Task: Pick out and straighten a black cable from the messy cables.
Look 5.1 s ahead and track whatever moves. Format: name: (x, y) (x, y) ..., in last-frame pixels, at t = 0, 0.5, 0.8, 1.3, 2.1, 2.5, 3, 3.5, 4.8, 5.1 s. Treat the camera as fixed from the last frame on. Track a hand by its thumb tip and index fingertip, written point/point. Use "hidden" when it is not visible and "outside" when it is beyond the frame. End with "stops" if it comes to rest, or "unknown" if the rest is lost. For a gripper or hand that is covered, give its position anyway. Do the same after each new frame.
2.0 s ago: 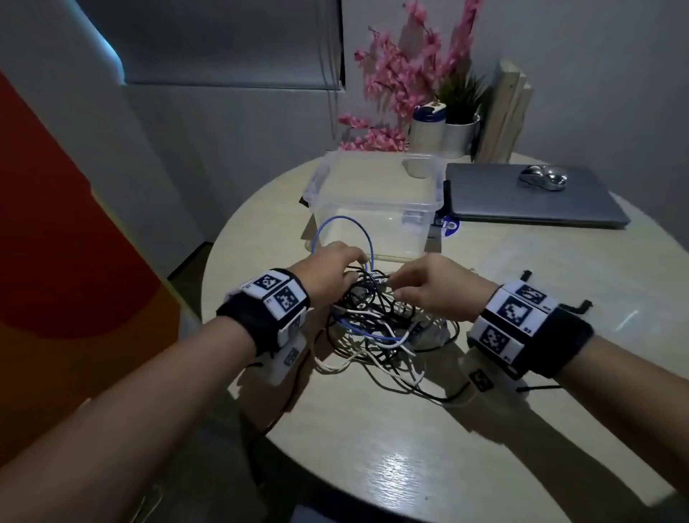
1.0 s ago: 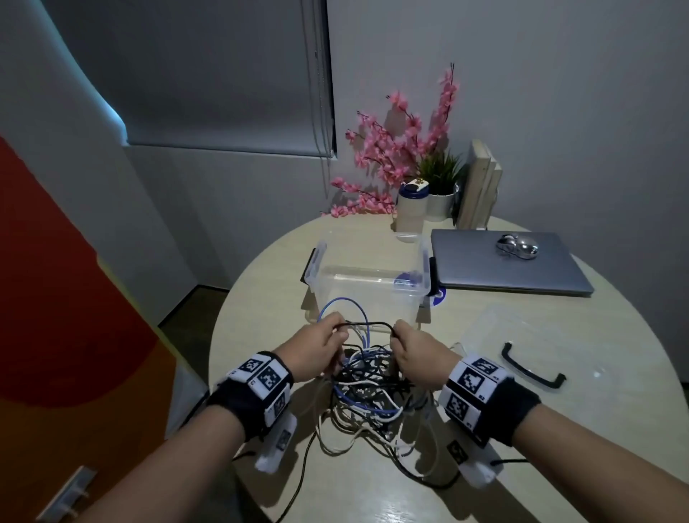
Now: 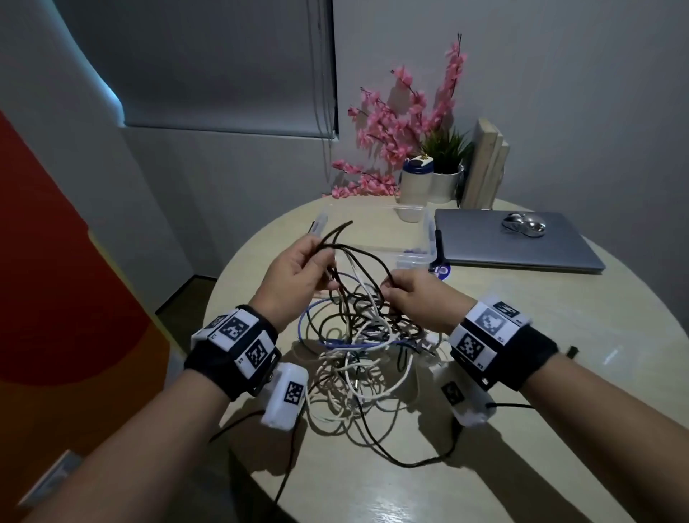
black USB cable: (361, 252) (356, 232) (348, 263) (352, 238) (348, 261) (324, 278) (322, 294) (336, 283) (369, 268) (362, 264)
tangle of white, blue and black cables: (355, 350) (362, 341) (350, 347) (357, 353) (347, 362) (342, 356) (345, 369) (344, 360) (367, 358) (366, 357)
left hand: (329, 252)/(335, 260) (365, 310)/(365, 304) (328, 272)/(340, 273) (335, 321)/(346, 290) (336, 270)/(342, 276) (289, 240)/(290, 250) (292, 249)/(314, 246) (298, 264)/(306, 255) (343, 238)/(358, 257) (296, 216)/(317, 230)
right hand: (381, 288)/(382, 301) (374, 191)/(359, 197) (353, 251)/(346, 262) (381, 231)/(397, 243) (332, 253)/(338, 238) (353, 315)/(350, 313) (348, 331)/(348, 320) (363, 309)/(368, 309) (375, 290)/(375, 294) (393, 313)/(392, 310)

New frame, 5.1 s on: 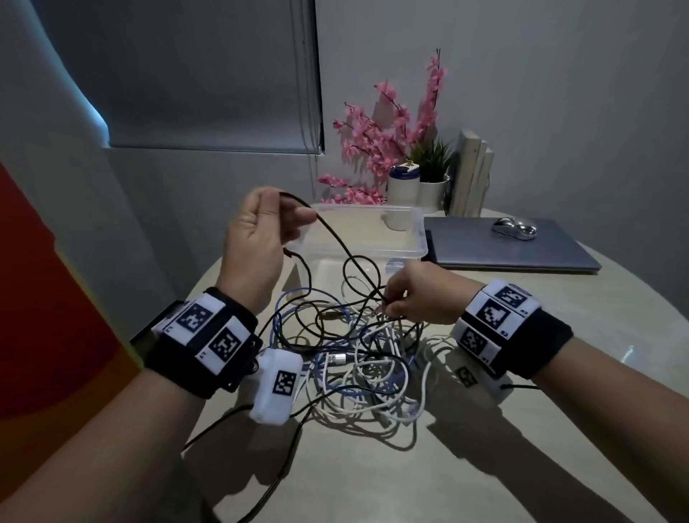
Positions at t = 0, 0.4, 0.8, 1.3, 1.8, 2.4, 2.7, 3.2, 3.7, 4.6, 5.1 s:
black USB cable: (347, 249) (355, 208) (354, 210) (365, 252) (320, 181) (341, 235) (315, 254) (352, 217) (316, 240) (364, 196) (344, 231)
tangle of white, blue and black cables: (353, 358) (350, 348) (367, 348) (340, 362) stops
left hand: (271, 190)/(295, 206) (292, 251)/(310, 255) (383, 320)/(372, 296) (365, 241)/(374, 241) (250, 175)/(275, 186) (313, 245)/(326, 250) (254, 213)/(265, 212) (287, 348)/(267, 336) (271, 267)/(269, 277) (357, 305)/(359, 308) (309, 227)/(312, 239)
right hand: (383, 308)/(381, 306) (393, 244)/(395, 250) (411, 179)/(411, 183) (385, 209)/(380, 210) (403, 232)/(396, 238) (339, 306)/(343, 312) (321, 310)/(322, 323) (344, 226)/(343, 258) (327, 283)/(334, 291) (368, 208)/(364, 229) (364, 296)/(370, 311)

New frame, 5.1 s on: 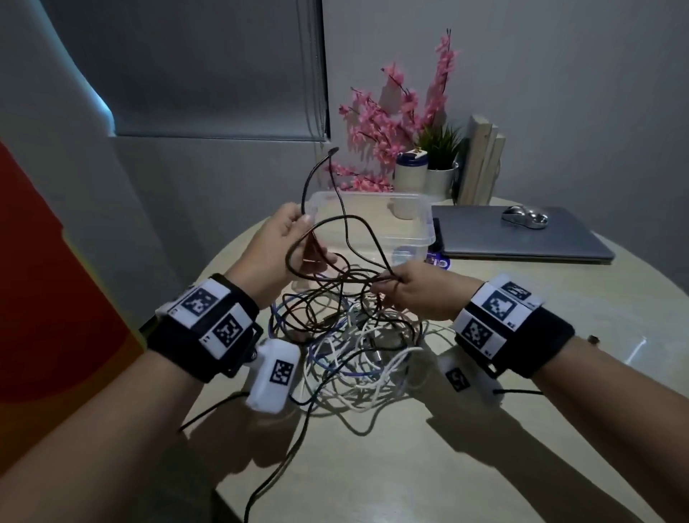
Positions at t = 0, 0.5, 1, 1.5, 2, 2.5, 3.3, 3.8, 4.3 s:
black USB cable: (350, 218) (338, 236) (317, 235) (349, 194) (348, 237) (404, 233) (328, 218) (365, 254) (335, 244)
left hand: (314, 213)/(317, 225) (284, 208)/(293, 221) (258, 172)/(269, 183) (289, 206)/(301, 199) (275, 178)/(296, 201) (309, 256)/(315, 242) (265, 190)/(282, 200) (359, 307)/(365, 311) (318, 234)/(323, 231)
right hand: (370, 284)/(376, 300) (402, 293)/(377, 287) (345, 302)/(345, 300) (372, 231)/(365, 242) (368, 291)/(371, 300) (403, 188)/(395, 202) (374, 251)/(367, 269) (394, 203)/(378, 206) (352, 256)/(342, 274)

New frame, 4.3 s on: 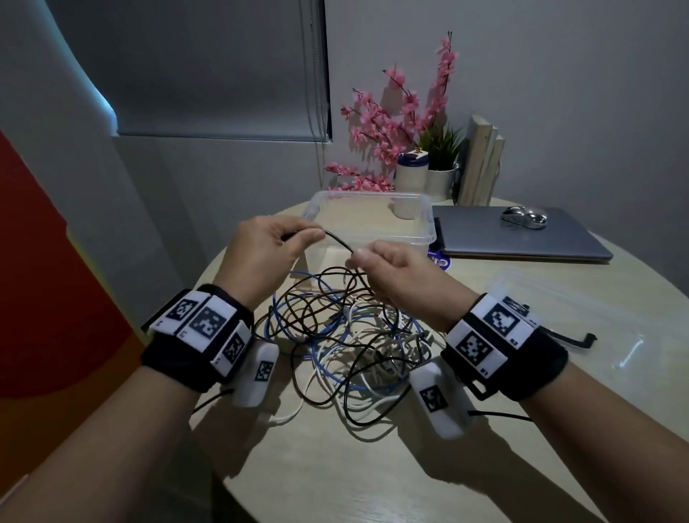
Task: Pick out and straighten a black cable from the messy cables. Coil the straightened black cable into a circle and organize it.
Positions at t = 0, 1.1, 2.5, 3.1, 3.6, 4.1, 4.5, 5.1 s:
black USB cable: (339, 240) (341, 243) (373, 220) (355, 239) (372, 223) (359, 274) (364, 258) (397, 272)
left hand: (322, 231)/(327, 228) (326, 227)/(329, 227) (357, 300)/(357, 300) (336, 231)/(340, 227) (353, 312)/(357, 313) (336, 271)/(334, 272) (320, 248)/(319, 252) (365, 314)/(369, 317)
right hand: (355, 252)/(345, 270) (353, 251)/(349, 287) (402, 189)/(386, 214) (370, 240)/(370, 269) (399, 186)/(382, 218) (373, 251)/(376, 267) (366, 241)/(381, 279) (390, 220)/(388, 233)

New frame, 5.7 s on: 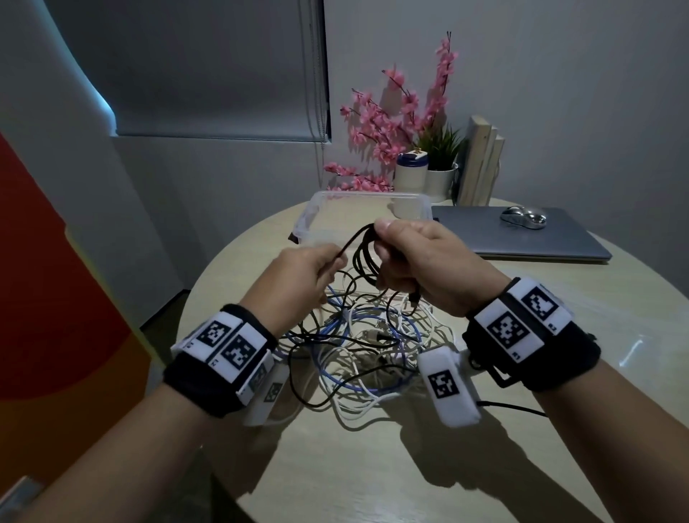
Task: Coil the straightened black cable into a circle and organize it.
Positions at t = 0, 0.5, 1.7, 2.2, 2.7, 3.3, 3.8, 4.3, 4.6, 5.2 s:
black USB cable: (364, 254) (404, 231) (365, 264) (357, 267) (362, 268) (360, 269) (358, 272) (358, 272) (357, 275) (365, 277)
left hand: (342, 258)/(341, 272) (360, 300)/(367, 297) (352, 250)/(345, 268) (343, 236)/(339, 260) (322, 240)/(335, 236) (344, 241)/(355, 242) (347, 249)/(351, 268) (351, 266)/(358, 263) (346, 252)/(350, 252) (349, 265)/(357, 280)
right hand: (374, 220)/(386, 257) (399, 189)/(384, 205) (360, 252)/(351, 228) (361, 257)/(348, 257) (368, 254)/(361, 263) (364, 253)/(352, 254) (368, 258)/(342, 228) (377, 257)/(338, 235) (376, 254)/(340, 235) (359, 267)/(344, 247)

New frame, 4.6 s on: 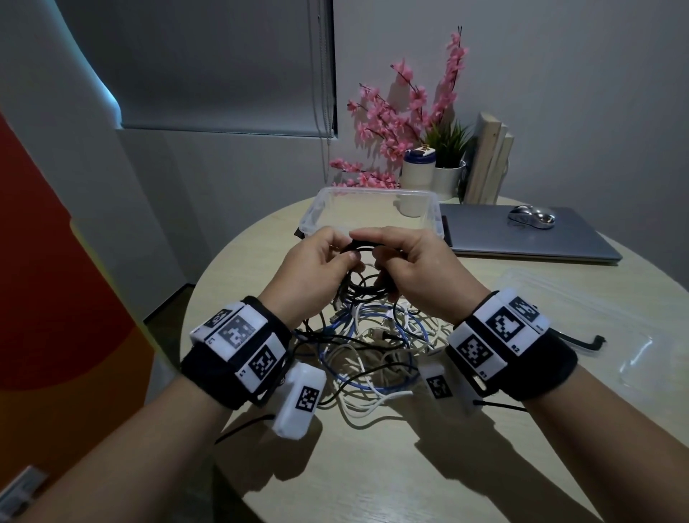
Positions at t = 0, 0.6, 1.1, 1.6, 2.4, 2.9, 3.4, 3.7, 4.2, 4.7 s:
black USB cable: (365, 273) (373, 274) (377, 282) (379, 279) (379, 281) (373, 276) (378, 266) (375, 267) (365, 262) (363, 258)
left hand: (355, 249)/(358, 249) (358, 262)/(366, 278) (365, 262)/(377, 272) (369, 258)/(357, 255) (352, 248)/(355, 261) (344, 245)/(343, 245) (353, 272)/(361, 259) (359, 284)/(357, 262) (350, 270)/(353, 250) (348, 269)/(351, 246)
right hand: (385, 252)/(349, 231) (368, 264)/(353, 244) (373, 258)/(371, 266) (373, 257)/(372, 267) (369, 260)/(360, 260) (369, 255)/(363, 262) (375, 240)/(369, 251) (380, 248)/(374, 230) (363, 264)/(357, 270) (363, 268)/(352, 271)

